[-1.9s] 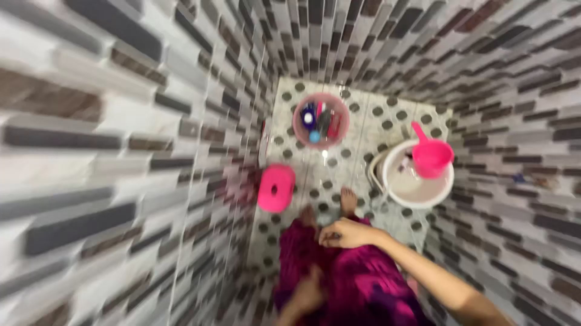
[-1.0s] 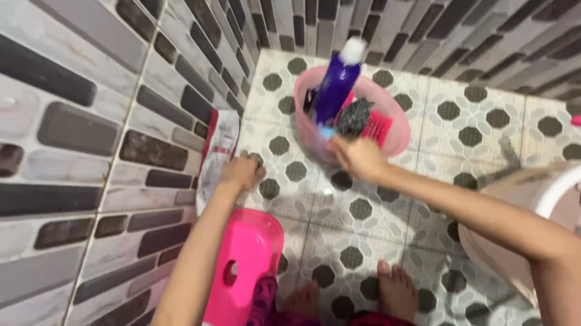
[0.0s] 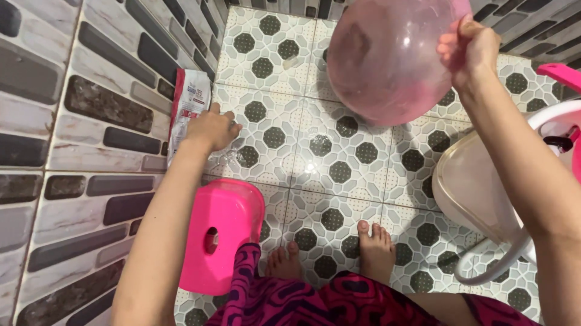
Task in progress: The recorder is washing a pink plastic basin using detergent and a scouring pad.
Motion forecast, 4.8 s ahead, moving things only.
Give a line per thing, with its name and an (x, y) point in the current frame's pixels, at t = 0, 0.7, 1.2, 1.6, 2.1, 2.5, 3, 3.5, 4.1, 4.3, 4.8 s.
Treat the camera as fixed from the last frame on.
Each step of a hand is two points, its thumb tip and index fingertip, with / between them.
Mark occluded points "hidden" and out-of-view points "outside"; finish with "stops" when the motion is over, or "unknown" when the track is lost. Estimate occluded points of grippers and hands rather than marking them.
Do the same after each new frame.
pink plastic basin: (396, 60) (298, 160) (287, 165) (308, 151) (322, 149) (320, 147) (315, 153) stops
purple detergent bottle: (392, 41) (368, 55) (368, 55) (368, 55) (368, 55) (368, 55) (368, 55) (356, 56) (353, 35) (330, 27) (298, 18)
white bottle cap: (419, 43) (414, 58) (414, 58) (414, 58) (414, 58) (414, 58) (414, 58) (404, 54) (395, 51) (369, 17) (340, 12)
left hand: (241, 129)/(231, 120) (233, 128)/(242, 151) (237, 149)/(239, 144) (255, 141)/(255, 132) (281, 116)/(283, 92) (326, 150)/(335, 124) (306, 172)/(313, 155) (254, 126)/(262, 98) (258, 104)/(259, 72) (260, 110)/(261, 81) (252, 118)/(253, 96)
right hand: (467, 22)/(455, 25) (327, 200)/(317, 200) (355, 169)/(345, 154) (358, 253)/(358, 240) (362, 239)/(373, 235) (362, 244)/(364, 233) (412, 78)/(409, 58) (370, 84)/(389, 36) (370, 52)/(383, 47) (355, 17)/(367, 9) (291, 24)/outside

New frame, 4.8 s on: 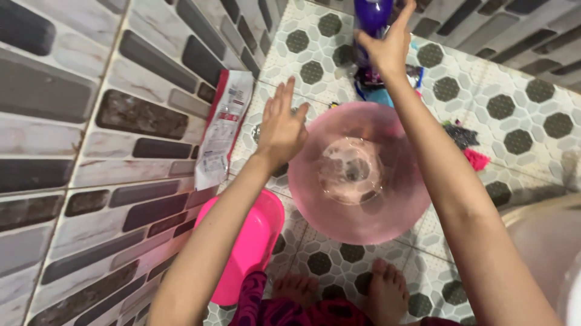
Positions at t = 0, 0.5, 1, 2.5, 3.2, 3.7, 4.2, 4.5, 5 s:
purple detergent bottle: (372, 25) (394, 23) (317, 89) (294, 209) (293, 212) (291, 216) (289, 217) stops
white bottle cap: (433, 35) (398, 24) (349, 9) (408, 140) (412, 140) (410, 145) (410, 152) (412, 155) (411, 157)
left hand: (300, 128)/(306, 105) (306, 117)/(307, 90) (317, 122)/(309, 87) (284, 221)/(297, 209) (285, 220)/(295, 209) (283, 222)/(294, 210) (280, 222)/(288, 213) stops
right hand: (363, 31)/outside (395, 12)/outside (348, 62)/(341, 44) (404, 142)/(405, 114) (409, 136)/(410, 111) (406, 139)/(406, 115) (405, 145)/(402, 121) stops

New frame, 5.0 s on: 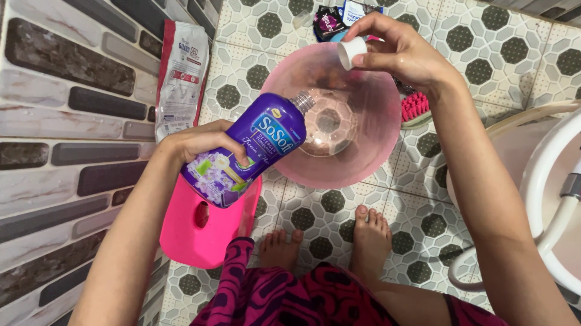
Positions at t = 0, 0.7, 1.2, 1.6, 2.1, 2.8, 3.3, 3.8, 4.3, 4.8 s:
pink plastic basin: (330, 116) (330, 116) (330, 116) (330, 116) (330, 116) (317, 96) (317, 112) (320, 113) (323, 107) (322, 107)
purple detergent bottle: (246, 149) (261, 131) (273, 129) (270, 96) (226, 40) stops
white bottle cap: (352, 53) (332, 66) (331, 81) (316, 41) outside (211, 10) stops
steel wool scouring pad: (406, 83) (406, 83) (406, 83) (406, 83) (401, 80) (290, 99) (277, 123) (299, 86) (282, 101) (296, 128)
left hand: (244, 161)/(253, 155) (253, 155)/(268, 139) (262, 155)/(286, 130) (271, 131)/(277, 86) (247, 61)/(220, 34) (254, 95)/(252, 86) (261, 108)/(256, 93) (260, 121)/(256, 101) (263, 123)/(255, 99) (267, 121)/(252, 93)
right hand: (356, 62)/(350, 39) (342, 79)/(328, 53) (324, 65)/(325, 63) (314, 18)/(325, 34) (398, 87)/(400, 61) (294, 119)/(299, 95) (272, 126)/(278, 109) (288, 92)/(292, 84) (290, 109)/(290, 97) (304, 131)/(292, 118)

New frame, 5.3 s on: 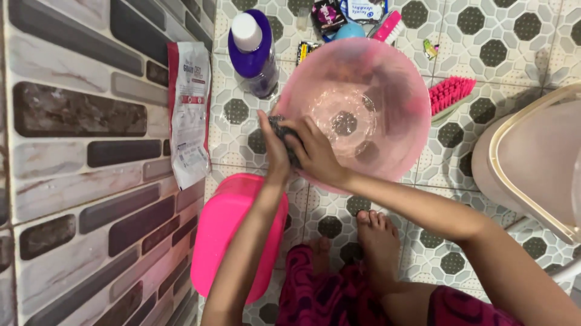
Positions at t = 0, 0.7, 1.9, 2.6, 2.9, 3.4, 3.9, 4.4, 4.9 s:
pink plastic basin: (354, 116) (362, 125) (375, 166) (357, 165) (395, 202) (423, 185) (335, 152) (348, 162) (341, 157)
steel wool scouring pad: (284, 136) (295, 117) (357, 119) (305, 116) (368, 141) (382, 144) (324, 146) (306, 173) (306, 141)
left hand: (262, 113)/(288, 117) (305, 156)/(290, 117) (349, 177)/(320, 131) (294, 161)/(291, 125) (345, 169)/(349, 146) (372, 159)/(369, 141) (279, 181)/(271, 155) (294, 193)/(294, 147) (293, 198)/(285, 150)
right hand: (290, 133)/(287, 117) (303, 114)/(291, 95) (363, 87)/(361, 91) (304, 127)/(298, 114) (358, 141)/(357, 136) (377, 141)/(384, 138) (297, 154)/(297, 131) (309, 185)/(309, 163) (309, 151)/(305, 136)

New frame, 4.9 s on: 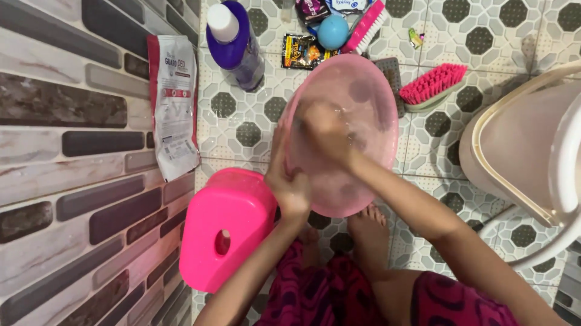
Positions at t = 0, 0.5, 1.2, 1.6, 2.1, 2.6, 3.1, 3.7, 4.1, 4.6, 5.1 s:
pink plastic basin: (340, 136) (338, 133) (343, 130) (337, 133) (331, 129) (323, 129) (326, 131) (323, 133) (334, 132) (338, 123) (332, 122)
steel wool scouring pad: (306, 122) (366, 141) (327, 138) (301, 136) (304, 102) (276, 154) (289, 129) (289, 139) (316, 181) (357, 75) (312, 147)
left hand: (295, 175)/(285, 127) (294, 173)/(289, 123) (304, 175)/(300, 123) (300, 173)/(288, 128) (301, 177)/(282, 127) (286, 165)/(265, 128) (290, 180)/(275, 136) (290, 182)/(280, 132) (304, 177)/(308, 128) (290, 130)/(308, 85) (283, 146)/(297, 102)
right hand: (308, 132)/(305, 117) (336, 135)/(335, 120) (312, 163)/(306, 154) (294, 125)/(289, 119) (305, 116)/(295, 104) (276, 145)/(270, 135) (287, 123)/(281, 111) (288, 135)/(279, 123) (309, 185)/(304, 164) (342, 101)/(334, 88) (315, 156)/(309, 145)

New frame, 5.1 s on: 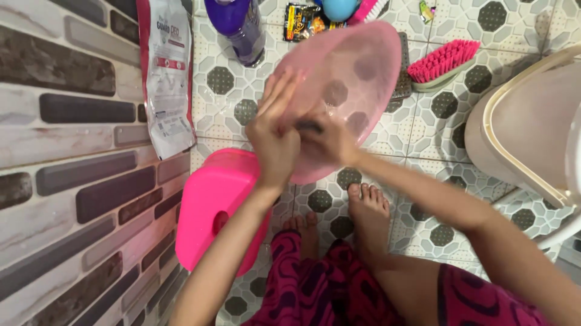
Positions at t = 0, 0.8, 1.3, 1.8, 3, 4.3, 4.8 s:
pink plastic basin: (334, 98) (335, 97) (328, 91) (334, 101) (355, 114) (327, 116) (313, 109)
steel wool scouring pad: (310, 127) (389, 103) (293, 147) (329, 92) (332, 67) (327, 59) (264, 126)
left hand: (279, 123)/(296, 73) (261, 130)/(277, 75) (277, 109)/(272, 79) (267, 122)/(276, 77) (310, 158)/(299, 97) (268, 106)/(293, 59) (260, 145)/(260, 92)
right hand: (312, 138)/(306, 125) (374, 119)/(372, 104) (293, 140)/(289, 116) (323, 105)/(330, 80) (326, 72)/(352, 57) (330, 83)/(319, 78) (271, 119)/(267, 99)

